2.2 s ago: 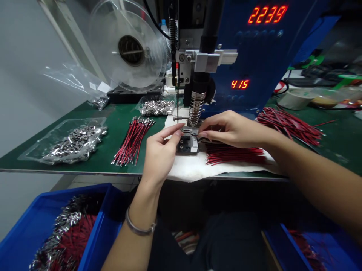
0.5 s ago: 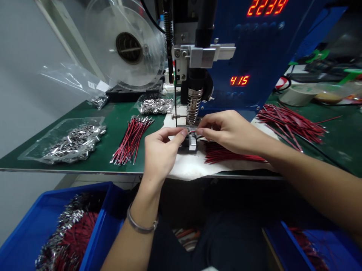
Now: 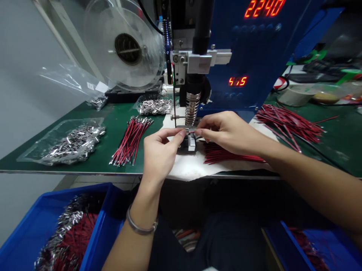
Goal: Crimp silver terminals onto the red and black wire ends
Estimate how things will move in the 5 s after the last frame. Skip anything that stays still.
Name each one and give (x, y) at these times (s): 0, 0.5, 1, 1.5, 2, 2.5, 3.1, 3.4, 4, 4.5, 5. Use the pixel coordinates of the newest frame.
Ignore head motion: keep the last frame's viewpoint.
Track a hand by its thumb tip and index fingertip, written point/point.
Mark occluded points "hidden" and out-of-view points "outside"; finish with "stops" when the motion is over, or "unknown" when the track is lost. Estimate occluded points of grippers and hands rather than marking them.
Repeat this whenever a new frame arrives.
red and black wire pair: (206, 134) (206, 134) (206, 133) (206, 133) (207, 135) (207, 135) (207, 135) (206, 135) (206, 136) (206, 136) (218, 150)
small silver terminal: (187, 132) (187, 132) (188, 132) (187, 131) (188, 132) (187, 132) (190, 133) (190, 132) (190, 133) (190, 134) (198, 138)
left hand: (186, 131)/(184, 130) (186, 132)/(184, 130) (186, 131)/(184, 130) (186, 131)/(184, 130) (187, 131)/(186, 133) (186, 130)/(185, 133) (175, 124)/(178, 139) (174, 124)/(178, 139) (174, 124)/(179, 140) (173, 124)/(177, 139) (223, 163)/(226, 155)
right hand: (197, 132)/(197, 137) (197, 132)/(196, 137) (197, 132)/(197, 138) (197, 132)/(196, 137) (199, 134)/(196, 137) (199, 135)/(196, 137) (200, 134)/(196, 136) (199, 134)/(196, 136) (199, 135)/(197, 137) (199, 135)/(195, 138) (211, 151)/(206, 149)

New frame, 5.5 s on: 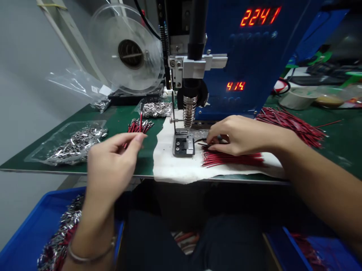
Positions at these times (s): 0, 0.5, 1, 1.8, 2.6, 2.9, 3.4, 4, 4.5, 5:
red and black wire pair: (139, 129) (133, 135) hidden hidden hidden hidden hidden hidden hidden hidden
red and black wire pair: hidden hidden (213, 142) (213, 141) (212, 141) (212, 141) (210, 140) (205, 137) stops
small silver terminal: hidden hidden hidden (114, 127) (181, 130) (185, 133) stops
left hand: (144, 137)/(145, 137) (139, 130)/(130, 134) (93, 145)/(82, 142) (118, 129)/(113, 125) (183, 131)/(183, 129) (186, 132)/(184, 131) (186, 133)/(184, 132) stops
right hand: (213, 147)/(210, 148) (213, 149)/(213, 150) (217, 148)/(213, 149) (216, 148)/(213, 150) (213, 144)/(207, 148) (215, 146)/(207, 150) (207, 140)/(201, 142) (197, 136)/(197, 138) stops

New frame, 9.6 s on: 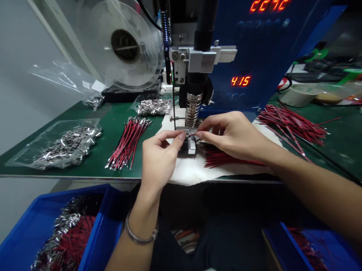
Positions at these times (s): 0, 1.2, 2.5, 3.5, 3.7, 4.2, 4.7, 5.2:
red and black wire pair: (206, 136) (208, 137) (208, 138) (213, 136) (213, 135) (189, 178) (125, 132) hidden
small silver terminal: (188, 134) (188, 134) (190, 136) (190, 135) (189, 136) (173, 140) hidden hidden
left hand: (187, 134)/(185, 132) (187, 133)/(185, 135) (178, 129)/(177, 141) (167, 124)/(171, 144) (165, 125)/(170, 144) (184, 168)/(188, 172) (125, 130)/(123, 135) (77, 135)/(72, 135)
right hand: (199, 134)/(198, 137) (201, 137)/(195, 140) (201, 137)/(195, 140) (206, 136)/(199, 139) (209, 136)/(202, 139) (190, 162)/(182, 148) (216, 147)/(210, 149) (215, 146)/(213, 150)

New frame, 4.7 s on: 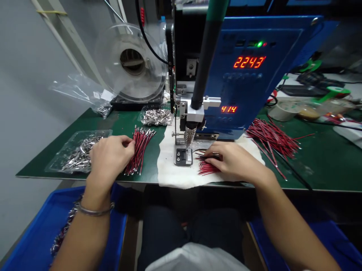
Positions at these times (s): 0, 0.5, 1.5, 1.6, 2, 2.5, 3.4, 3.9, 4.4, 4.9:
red and black wire pair: hidden (212, 156) (211, 153) (211, 153) (210, 155) (207, 154) (206, 154) stops
small silver terminal: hidden hidden hidden hidden hidden (97, 154) (166, 146) (171, 142) (180, 141) (181, 143)
left hand: (135, 143)/(133, 145) (96, 146)/(91, 145) (97, 152)/(90, 153) (98, 152)/(90, 153) (97, 155)/(92, 153) (100, 155)/(94, 155) (168, 147)/(165, 145) (173, 140)/(173, 144) (183, 143)/(181, 139) (181, 143)/(180, 142)
right hand: (208, 159)/(204, 159) (208, 157)/(206, 160) (209, 150)/(203, 152) (209, 150)/(203, 153) (207, 152)/(200, 155) (201, 153)/(196, 153) (201, 152)/(193, 153) (198, 152)/(194, 151) stops

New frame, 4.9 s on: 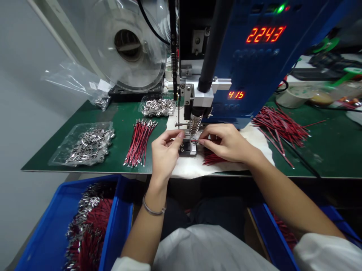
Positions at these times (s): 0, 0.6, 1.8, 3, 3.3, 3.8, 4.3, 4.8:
small silver terminal: (185, 133) (189, 138) stops
left hand: (186, 132)/(184, 132) (189, 138)/(188, 136) (190, 139)/(188, 138) stops

